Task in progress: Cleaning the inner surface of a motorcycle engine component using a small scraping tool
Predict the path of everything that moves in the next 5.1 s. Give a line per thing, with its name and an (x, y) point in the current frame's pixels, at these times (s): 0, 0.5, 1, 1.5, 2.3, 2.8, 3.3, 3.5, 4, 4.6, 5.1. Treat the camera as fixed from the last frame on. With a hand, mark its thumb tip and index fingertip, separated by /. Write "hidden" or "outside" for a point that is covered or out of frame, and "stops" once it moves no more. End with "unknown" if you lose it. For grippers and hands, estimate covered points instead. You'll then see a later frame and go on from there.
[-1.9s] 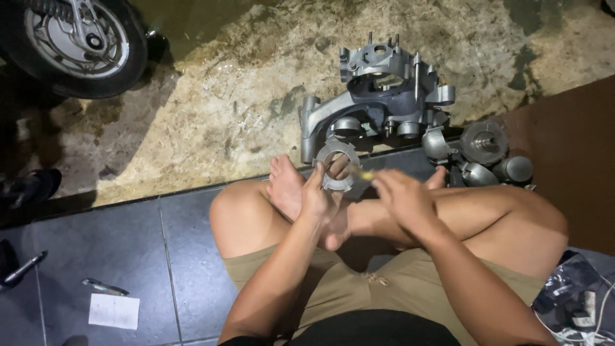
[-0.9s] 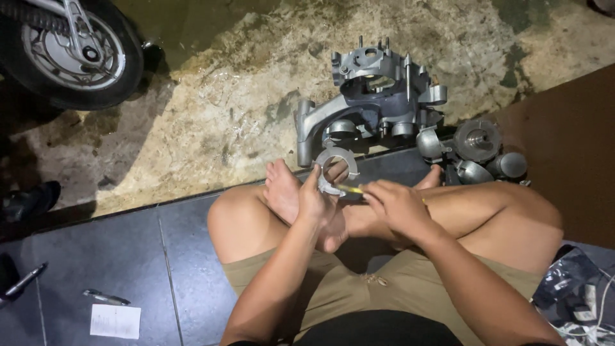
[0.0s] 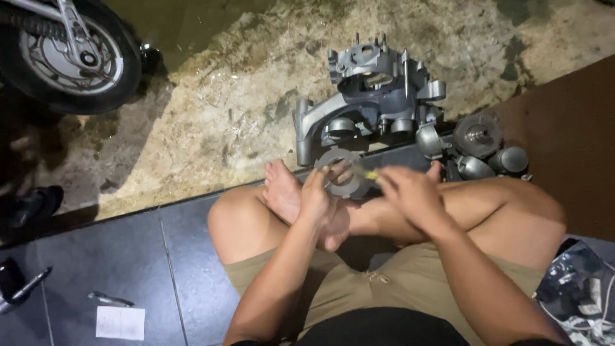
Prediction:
notched metal ring plate: (340, 173) (338, 172) (339, 174) (340, 172) (337, 169) (336, 169) (331, 155) (332, 154) (333, 171) (324, 188) (327, 183)
yellow-handled scraping tool: (370, 175) (365, 182) (361, 191) (367, 188) (365, 182) (367, 174) (361, 163) (363, 170) (368, 188) (357, 205) (350, 200)
left hand: (329, 165)/(328, 167) (330, 164)/(332, 168) (326, 166)/(329, 168) (326, 164)/(328, 169) (339, 169)/(337, 159) (335, 169)/(335, 170) (335, 150)/(335, 143) (328, 148)/(333, 140) (323, 161)/(331, 159) (317, 183)/(322, 173) (320, 178)/(325, 169)
right hand: (380, 182)/(376, 175) (379, 185)/(376, 181) (375, 191)/(371, 187) (380, 190)/(374, 185) (377, 189)/(371, 185) (375, 185)/(369, 179) (369, 170)/(364, 162) (369, 175)/(365, 165) (372, 194)/(365, 185) (365, 214)/(358, 201) (359, 209)/(354, 199)

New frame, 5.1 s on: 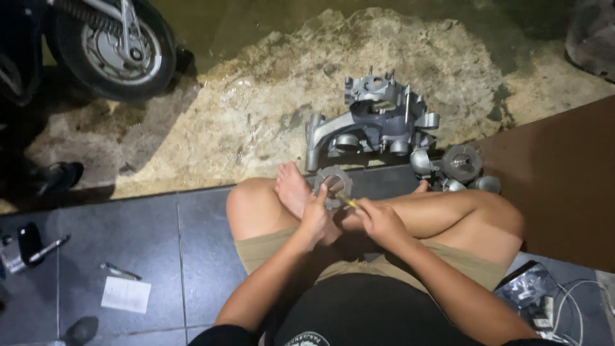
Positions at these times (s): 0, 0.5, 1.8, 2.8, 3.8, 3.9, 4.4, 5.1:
notched metal ring plate: (332, 186) (343, 173) stops
yellow-handled scraping tool: (351, 203) (360, 193) (369, 184) (372, 184) (379, 187) (366, 189) (369, 184) (357, 195)
left hand: (328, 181)/(332, 175) (334, 168)/(343, 163) stops
right hand: (358, 210)/(354, 202) (367, 202)/(365, 195) (370, 199)/(367, 191) (372, 195)/(370, 190) (380, 197)/(375, 187) (371, 202)/(366, 192) (371, 198)/(369, 191) (362, 201)/(361, 197)

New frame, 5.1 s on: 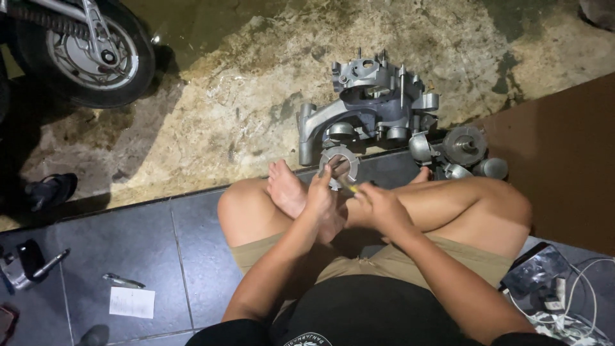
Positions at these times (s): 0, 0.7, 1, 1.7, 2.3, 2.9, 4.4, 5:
yellow-handled scraping tool: (353, 189) (346, 190) (342, 192) (363, 180) (365, 182) (356, 191) (365, 186) (366, 189)
right hand: (358, 196)/(357, 191) (352, 197)/(350, 194) (350, 199)/(349, 195) (364, 192)/(363, 186) (370, 192)/(369, 189) (363, 199)/(362, 193) (370, 190)/(369, 185) (370, 193)/(369, 189)

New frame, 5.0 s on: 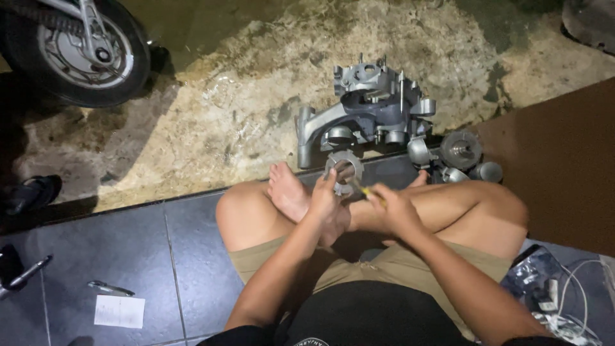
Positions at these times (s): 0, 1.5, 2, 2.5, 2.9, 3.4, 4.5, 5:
yellow-handled scraping tool: (367, 192) (370, 183) (368, 179) (361, 191) (367, 182) (352, 196) (348, 198) (355, 190)
left hand: (336, 164)/(342, 165) (334, 168)/(338, 168) (330, 164)/(340, 161) (328, 165)/(336, 162) (326, 167)/(330, 163) (320, 174)/(325, 166) (320, 175)/(317, 166) (331, 168)/(329, 157)
right hand: (371, 196)/(369, 192) (372, 188)/(370, 185) (372, 187)/(371, 183) (366, 195)/(364, 192) (370, 189)/(366, 184) (355, 202)/(357, 197) (353, 205)/(353, 201) (356, 201)/(357, 195)

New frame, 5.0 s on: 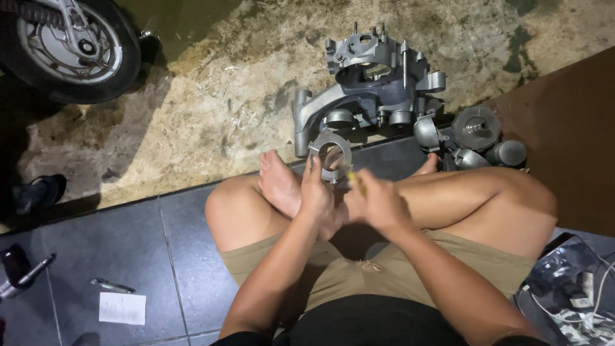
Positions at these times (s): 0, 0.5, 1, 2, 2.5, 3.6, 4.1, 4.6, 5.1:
yellow-handled scraping tool: (351, 178) (353, 176) (343, 189) (357, 178) (347, 185) (352, 186) (351, 184) (356, 176) (364, 172)

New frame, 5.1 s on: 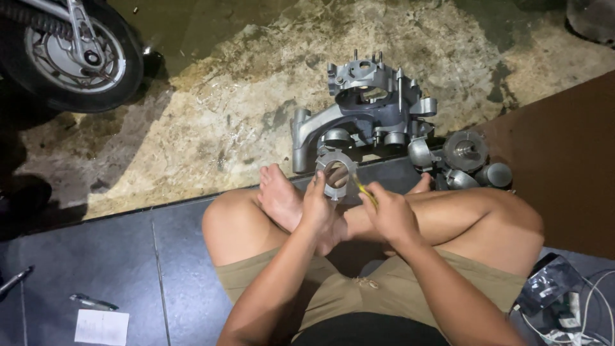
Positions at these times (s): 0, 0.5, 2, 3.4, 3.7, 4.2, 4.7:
yellow-handled scraping tool: (363, 189) (360, 195) (360, 190) (358, 198) (352, 203) (360, 195) (360, 193)

